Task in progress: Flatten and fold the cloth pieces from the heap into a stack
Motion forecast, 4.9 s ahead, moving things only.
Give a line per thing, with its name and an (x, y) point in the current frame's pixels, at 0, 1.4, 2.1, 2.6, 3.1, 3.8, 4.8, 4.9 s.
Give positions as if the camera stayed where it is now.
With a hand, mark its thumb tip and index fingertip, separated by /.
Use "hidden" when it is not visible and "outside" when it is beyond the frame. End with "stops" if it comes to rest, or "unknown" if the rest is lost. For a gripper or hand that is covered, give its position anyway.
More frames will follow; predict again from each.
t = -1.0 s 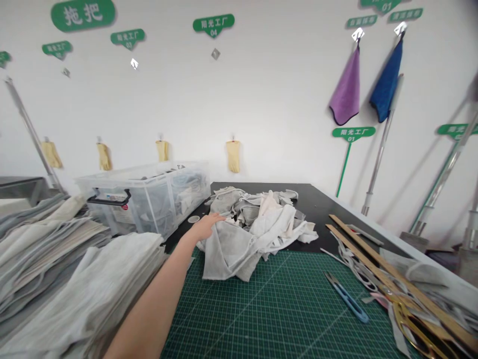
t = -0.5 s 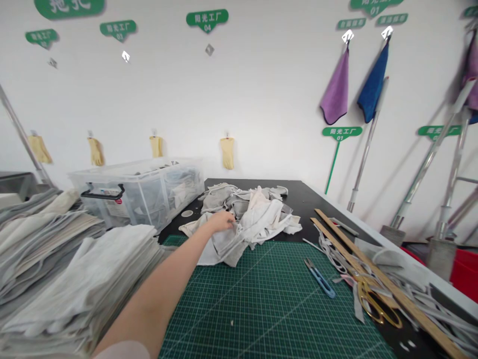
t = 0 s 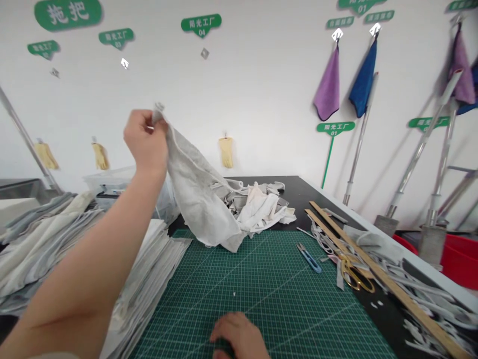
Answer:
light grey cloth piece: (200, 197) (124, 328) (176, 332) outside outside outside outside outside
left hand: (163, 125)/(162, 121) (151, 177)/(154, 166) (101, 161)/(91, 143) outside/(8, 159) unknown

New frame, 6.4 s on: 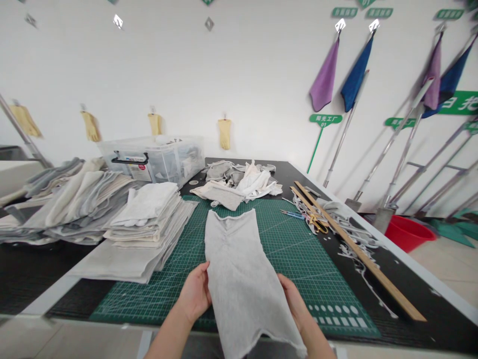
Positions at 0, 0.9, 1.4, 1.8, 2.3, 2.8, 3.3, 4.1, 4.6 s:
light grey cloth piece: (240, 277) (238, 280) (235, 285) (239, 285) (242, 284) (240, 282) (243, 277) (245, 281) (244, 274)
left hand: (215, 264)/(222, 261) (205, 270)/(206, 261) (195, 274)/(193, 267) (198, 275)/(193, 265) (195, 275)/(192, 265) (229, 227)/(229, 231) (232, 226)/(233, 222) (226, 221)/(225, 214) (221, 213)/(221, 212)
right hand: (268, 274)/(269, 281) (272, 282)/(270, 273) (277, 289)/(283, 264) (289, 297)/(295, 274) (300, 294)/(305, 281) (252, 224)/(251, 228) (259, 228)/(257, 223) (263, 216)/(263, 216) (268, 214)/(267, 216)

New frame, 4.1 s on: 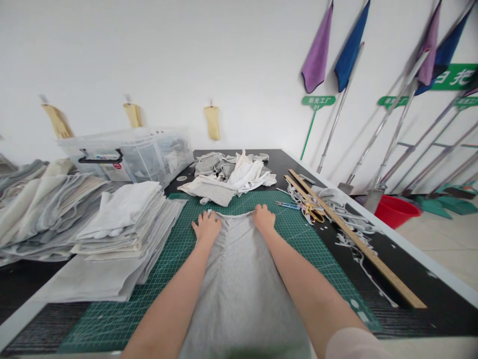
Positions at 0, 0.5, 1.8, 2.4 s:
light grey cloth piece: (240, 282) (239, 275) (233, 273) (234, 274)
left hand: (217, 220)/(215, 212) (210, 212)/(210, 210) (197, 206)/(193, 202) (192, 204)/(188, 207)
right hand: (257, 211)/(257, 211) (262, 209)/(261, 211) (265, 206)/(265, 210) (268, 204)/(275, 212)

